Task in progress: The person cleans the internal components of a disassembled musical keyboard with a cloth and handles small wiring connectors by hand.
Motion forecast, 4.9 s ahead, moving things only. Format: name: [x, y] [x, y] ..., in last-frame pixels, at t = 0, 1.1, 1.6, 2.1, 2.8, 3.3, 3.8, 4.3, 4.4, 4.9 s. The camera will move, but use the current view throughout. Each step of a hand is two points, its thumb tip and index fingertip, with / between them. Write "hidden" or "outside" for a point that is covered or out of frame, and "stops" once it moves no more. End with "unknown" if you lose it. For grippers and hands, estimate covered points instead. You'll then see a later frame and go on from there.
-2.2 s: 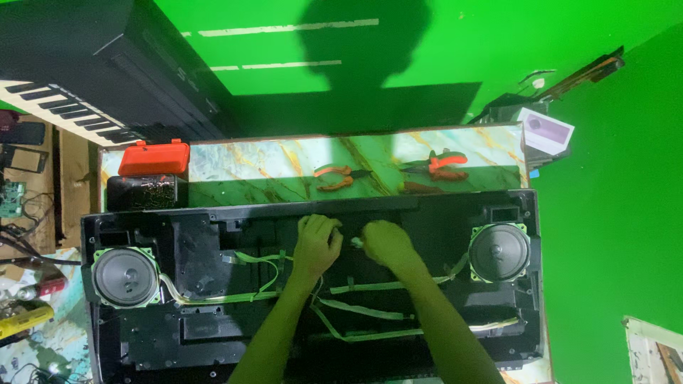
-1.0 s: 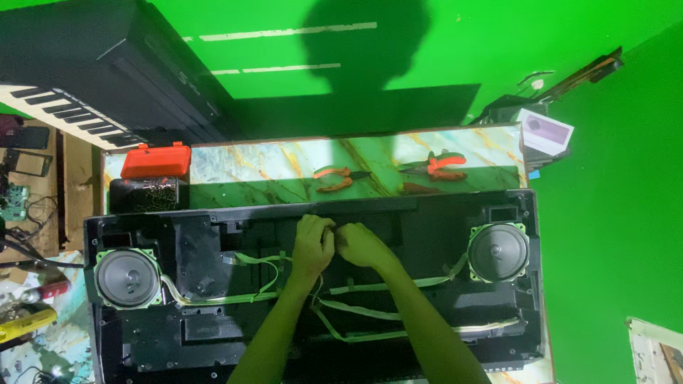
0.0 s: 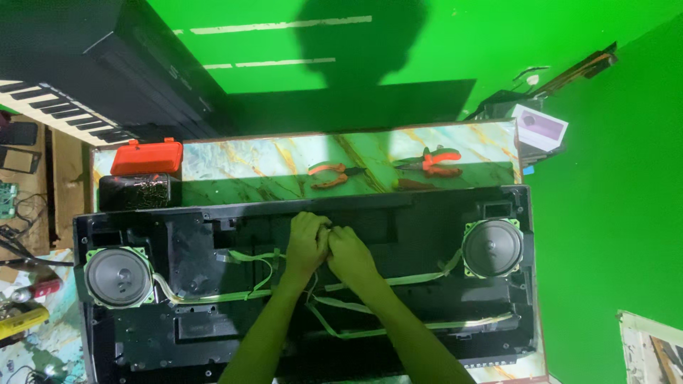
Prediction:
small crumpled white tissue: hidden [345, 238] [346, 239] [402, 201] [402, 198] [384, 198] [382, 200] [381, 203] [391, 203] [321, 205]
left hand: [326, 227]/[327, 223] [333, 231]/[332, 225] [337, 229]/[336, 223] [358, 205]/[354, 196] [372, 194]/[369, 186] [370, 196]/[369, 186] [337, 204]/[333, 195] [325, 205]/[326, 196] [324, 207]/[325, 196] [309, 210]/[310, 197]
right hand: [330, 253]/[329, 244] [350, 250]/[349, 242] [346, 259]/[344, 249] [401, 215]/[403, 206] [402, 214]/[406, 196] [379, 210]/[382, 195] [382, 213]/[382, 199] [382, 216]/[384, 202] [391, 214]/[392, 202] [324, 220]/[323, 204]

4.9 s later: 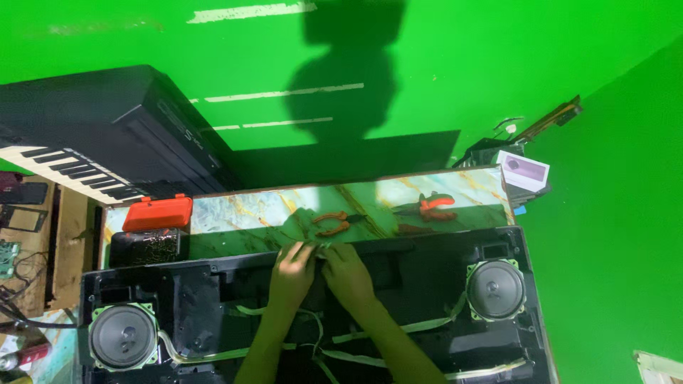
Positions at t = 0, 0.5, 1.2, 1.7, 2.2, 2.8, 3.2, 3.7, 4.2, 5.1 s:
small crumpled white tissue: [322, 251] [351, 251] [344, 251] [319, 250] [310, 253] [319, 251] [295, 252] [306, 252] [268, 257] [269, 258]
left hand: [311, 256]/[312, 244] [304, 258]/[300, 249] [295, 260]/[292, 247] [293, 257]/[288, 246] [293, 255]/[289, 247] [294, 254]/[290, 247] [283, 267]/[288, 244] [266, 261]/[263, 253] [254, 264]/[253, 255] [244, 269]/[245, 257]
right hand: [326, 266]/[325, 250] [353, 258]/[354, 248] [349, 260]/[345, 248] [321, 261]/[318, 250] [315, 262]/[313, 249] [322, 259]/[323, 249] [297, 265]/[295, 251] [308, 264]/[309, 253] [271, 272]/[268, 259] [270, 270]/[270, 258]

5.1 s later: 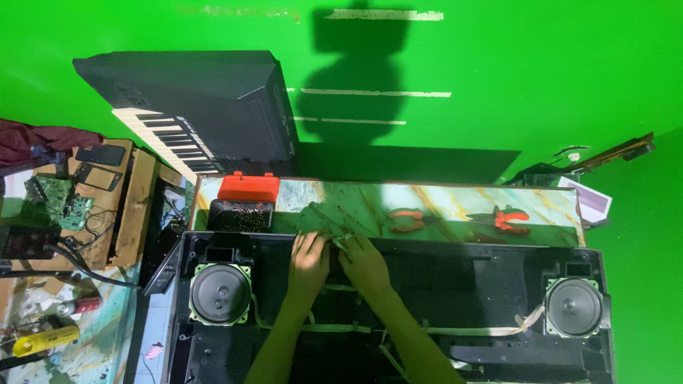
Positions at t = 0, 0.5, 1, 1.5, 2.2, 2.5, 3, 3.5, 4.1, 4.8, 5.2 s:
small crumpled white tissue: [341, 241] [353, 239] [345, 239] [342, 242] [310, 240] [337, 240] [313, 239] [305, 237] [329, 238] [369, 315] outside
left hand: [323, 245]/[327, 235] [327, 245]/[327, 235] [321, 249]/[321, 235] [322, 251]/[321, 236] [306, 246]/[305, 236] [306, 248]/[303, 234] [305, 250]/[302, 235] [293, 248]/[296, 236] [307, 253]/[305, 238] [350, 337]/[347, 314] outside/[386, 381]
right hand: [341, 252]/[342, 241] [354, 250]/[353, 239] [346, 252]/[345, 241] [344, 253]/[342, 243] [315, 251]/[313, 239] [340, 250]/[339, 238] [315, 251]/[313, 239] [303, 250]/[303, 243] [330, 249]/[331, 237] [373, 327]/[373, 313] outside/[425, 381]

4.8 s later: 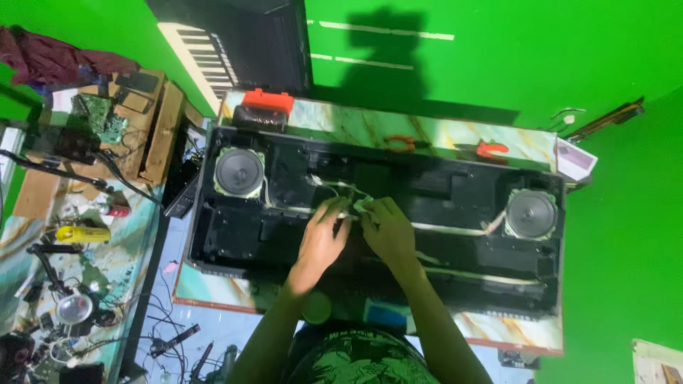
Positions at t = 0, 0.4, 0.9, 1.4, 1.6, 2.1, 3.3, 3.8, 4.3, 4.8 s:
small crumpled white tissue: [363, 204] [397, 259] [404, 299] [374, 303] [358, 303] [354, 305] [345, 328] stops
flat white tissue sheet: hidden hidden [437, 304] [437, 304] [437, 304] [437, 304] [405, 310] stops
left hand: [347, 219]/[346, 200] [372, 267]/[372, 250] [389, 307]/[387, 291] [360, 316]/[359, 299] [350, 314]/[349, 298] [344, 310]/[346, 295] [421, 329]/[425, 312] [420, 332]/[423, 309] [420, 325]/[422, 301] [412, 331]/[419, 304]
right hand: [366, 216]/[366, 205] [401, 268]/[402, 258] [409, 312]/[410, 301] [379, 315]/[381, 306] [366, 316]/[367, 305] [358, 315]/[360, 300] [432, 343]/[437, 318] [431, 330]/[433, 311] [431, 326]/[432, 319] [436, 330]/[431, 323]

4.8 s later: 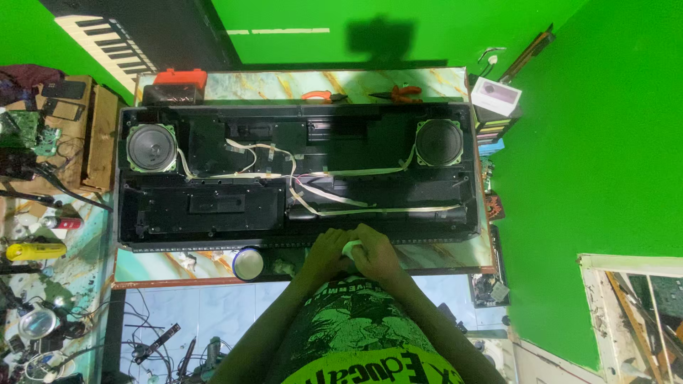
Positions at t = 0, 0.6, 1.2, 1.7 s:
flat white tissue sheet: [351, 250] [353, 252] [350, 250] [344, 238]
left hand: [352, 261]/[353, 235] [350, 258]/[356, 238] [355, 269]/[354, 238] [337, 247]/[341, 233]
right hand: [357, 246]/[352, 242] [364, 248]/[359, 243] [369, 246]/[364, 241] [371, 247]/[362, 243]

